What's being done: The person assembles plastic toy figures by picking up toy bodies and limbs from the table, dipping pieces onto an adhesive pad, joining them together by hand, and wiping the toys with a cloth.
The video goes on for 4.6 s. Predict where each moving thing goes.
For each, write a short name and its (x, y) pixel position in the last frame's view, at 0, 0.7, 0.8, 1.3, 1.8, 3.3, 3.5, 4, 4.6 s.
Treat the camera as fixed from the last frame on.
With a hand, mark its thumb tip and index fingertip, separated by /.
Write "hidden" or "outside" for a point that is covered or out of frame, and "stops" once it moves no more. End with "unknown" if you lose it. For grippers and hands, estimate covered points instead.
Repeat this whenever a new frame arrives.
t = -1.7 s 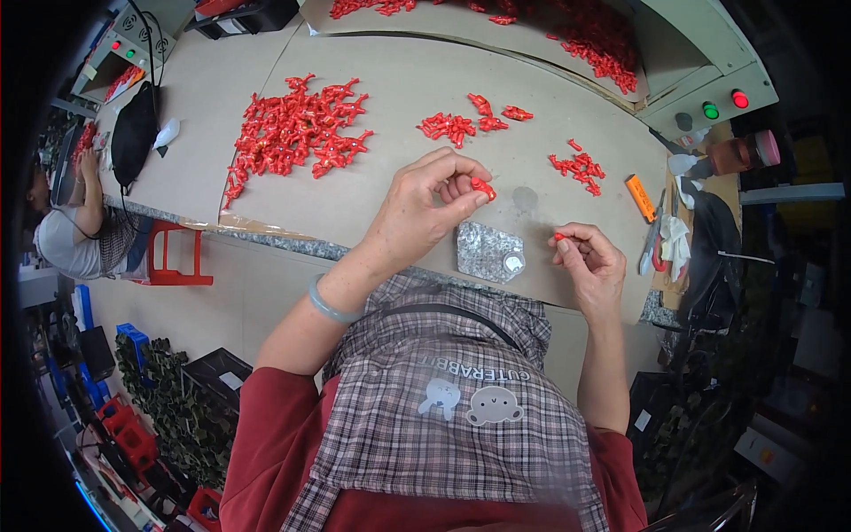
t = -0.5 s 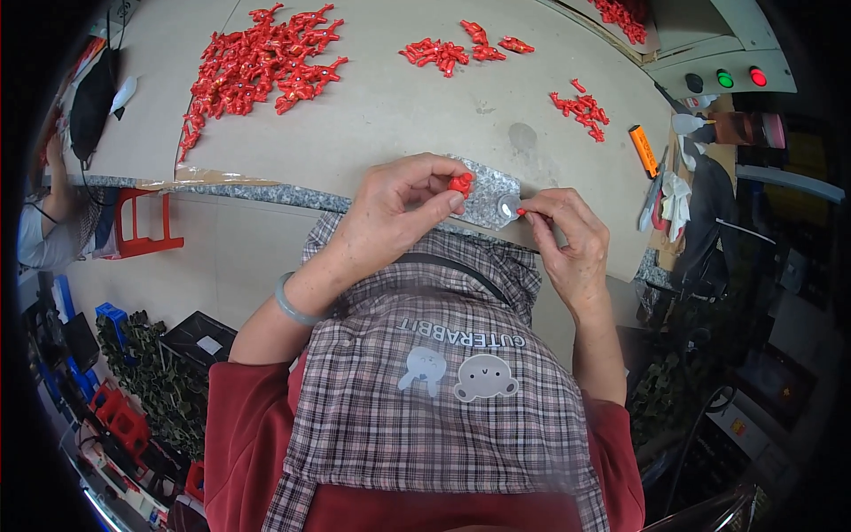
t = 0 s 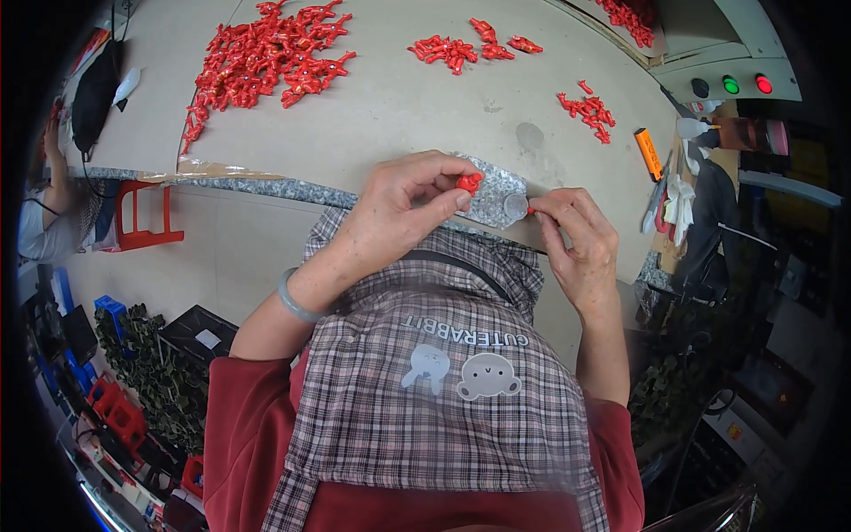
red toy figure body: (468, 184) (488, 201) (490, 203) (489, 210) (489, 217) (477, 229) (477, 228) (476, 229) (470, 248)
small red toy limb: (531, 209) (533, 213) (529, 214) (507, 214) (498, 222) (487, 237) (487, 236) (486, 244) (485, 255)
left hand: (464, 196)/(474, 174) (480, 216)/(490, 190) (483, 217)/(493, 193) (482, 221)/(495, 200) (485, 226)/(494, 201) (472, 232)/(487, 214) (471, 231)/(486, 214) (469, 232)/(483, 215) (456, 238)/(482, 225)
right hand: (543, 213)/(539, 203) (542, 216)/(539, 205) (539, 219)/(533, 209) (519, 220)/(517, 209) (505, 224)/(505, 218) (488, 243)/(497, 230) (486, 245)/(496, 231) unknown

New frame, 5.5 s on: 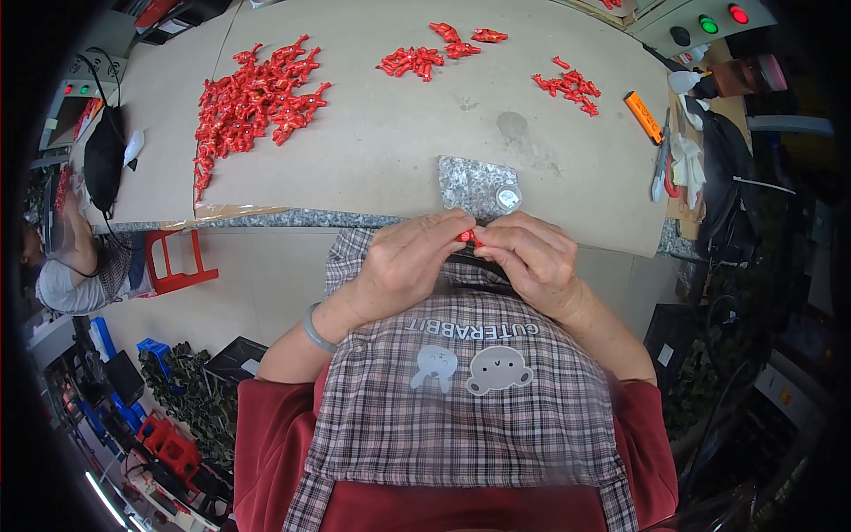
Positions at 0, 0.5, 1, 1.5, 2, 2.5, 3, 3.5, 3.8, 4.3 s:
red toy figure body: (465, 237) (465, 230) (448, 212) (418, 189) (416, 188) (422, 191) (441, 196) (443, 207) stops
small red toy limb: (477, 242) (476, 235) (465, 217) (434, 184) (431, 180) (438, 186) (456, 189) (446, 190) (428, 197) (429, 199)
small red toy limb: hidden hidden hidden hidden (458, 100) (503, 118) (538, 185) (532, 197) (526, 198) (522, 200)
left hand: (459, 240)/(463, 219) (458, 236)/(462, 214) (443, 220)/(447, 198) (423, 208)/(424, 170) (426, 205)/(424, 165) (424, 203)/(443, 169) (429, 206)/(451, 181) (438, 211)/(449, 186) (441, 214)/(450, 190) (445, 215)/(450, 201)
right hand: (476, 249)/(484, 233) (475, 244)/(482, 227) (476, 214)/(474, 194) (430, 85)/(437, 69) (469, 103)/(465, 95) (510, 120)/(498, 115) (546, 185)/(536, 169) (538, 201)/(535, 192) (535, 200)/(530, 190) (537, 200)/(526, 189)

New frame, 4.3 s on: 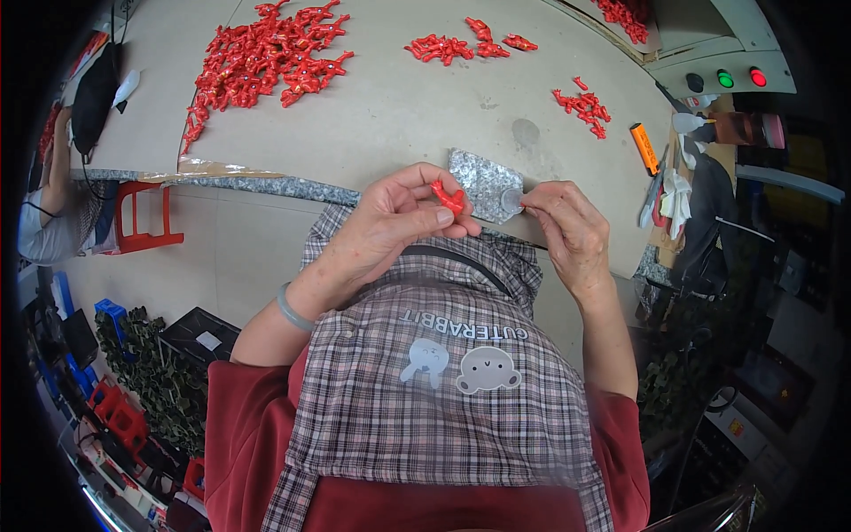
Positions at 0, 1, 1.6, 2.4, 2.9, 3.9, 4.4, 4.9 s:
red toy figure body: (453, 202) (465, 212) (474, 212) (481, 226) hidden hidden hidden hidden
small red toy limb: (439, 189) (452, 200) (466, 201) hidden hidden hidden hidden hidden
small red toy limb: (523, 206) (537, 205) (523, 217) (494, 234) stops
left hand: (453, 208)/(458, 195) (463, 220)/(473, 196) (467, 217)/(482, 195) (475, 232)/(485, 208) unknown
right hand: (536, 208)/(529, 196) (541, 212)/(539, 201) (529, 221)/(527, 209) (491, 236)/(499, 230) stops

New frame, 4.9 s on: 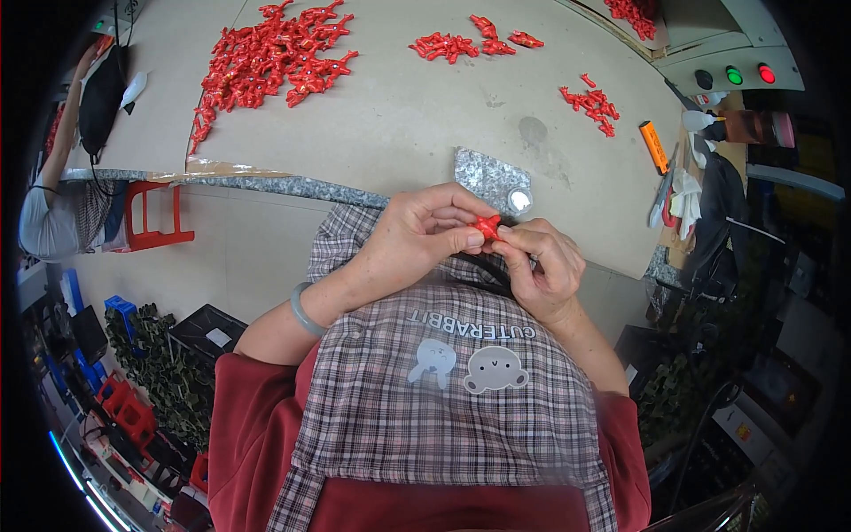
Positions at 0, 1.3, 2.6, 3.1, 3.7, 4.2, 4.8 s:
red toy figure body: hidden (481, 228) (479, 196) (484, 201) (477, 200) (482, 229) (487, 221)
small red toy limb: hidden (464, 222) (473, 182) (477, 179) (479, 180) hidden hidden
small red toy limb: (497, 235) (496, 237) (493, 209) (498, 221) (488, 218) hidden hidden
right hand: (491, 237)/(505, 233) (488, 237)/(501, 232) (514, 215)/(527, 204) (526, 208)/(528, 203) (531, 204)/(529, 201) (499, 219)/(502, 204) (508, 207)/(513, 197)

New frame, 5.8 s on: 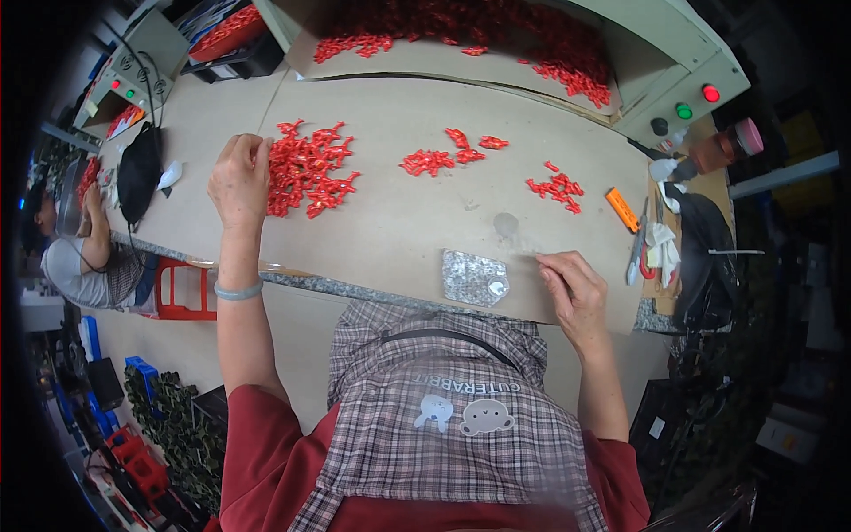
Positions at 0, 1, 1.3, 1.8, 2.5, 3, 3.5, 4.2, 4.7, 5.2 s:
red toy figure body: (457, 137) (460, 137) (456, 198) (466, 273) (461, 282) (460, 276) (465, 281) (478, 290) (480, 294) (476, 301)
small red toy limb: hidden (546, 193) (540, 230) (526, 278) (509, 288) (513, 284) (516, 285) (496, 293) (490, 300) (485, 306)
left hand: (264, 140)/(258, 147) (456, 142)/(462, 131) (464, 207)/(461, 193) (459, 276)/(465, 259) (459, 288)/(470, 272) (459, 282)/(472, 262) (462, 288)/(478, 268) (470, 298)/(482, 280) (473, 302)/(480, 288) (472, 309)/(477, 288)
right hand: (545, 269)/(543, 257) (549, 193)/(554, 184) (544, 235)/(540, 226) (531, 280)/(525, 273) (519, 288)/(517, 281) (521, 291)/(520, 283) (522, 287)/(522, 275) (505, 298)/(502, 287) (494, 303)/(494, 290) (487, 309)/(490, 299)

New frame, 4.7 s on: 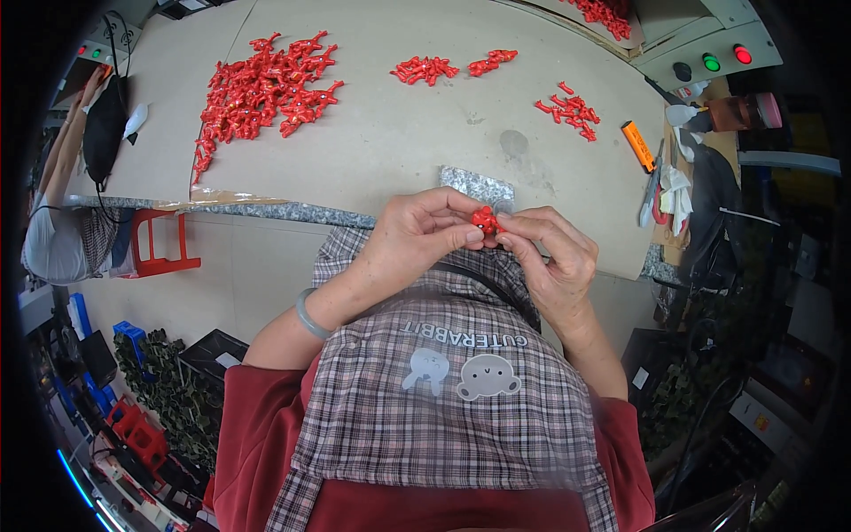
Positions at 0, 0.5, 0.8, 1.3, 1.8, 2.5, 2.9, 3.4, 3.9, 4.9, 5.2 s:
red toy figure body: (484, 221) (481, 228) (479, 226) (480, 234) (479, 249) (477, 251) (478, 251) (477, 252) (472, 240) (428, 192) (430, 194)
small red toy limb: (497, 229) (491, 235) (489, 234) (493, 242) (491, 257) (491, 260) (491, 260) (491, 259) (486, 248) (445, 192) (447, 193)
left hand: (476, 230)/(484, 214) (475, 238)/(482, 214) (474, 238)/(479, 216) (474, 243)/(481, 221) (468, 250)/(484, 232) (472, 257)/(480, 236) (470, 255)/(483, 236) (469, 253)/(484, 236) (464, 247)/(474, 225) (425, 210)/(430, 176) (428, 214)/(431, 185)
right hand: (501, 232)/(503, 217) (492, 239)/(497, 227) (489, 238)/(495, 226) (487, 248)/(499, 234) (480, 262)/(495, 247) (479, 268)/(496, 250) (479, 268)/(495, 251) (480, 267)/(496, 252) (476, 255)/(491, 241) (452, 75)/(456, 64) (463, 89)/(462, 86)

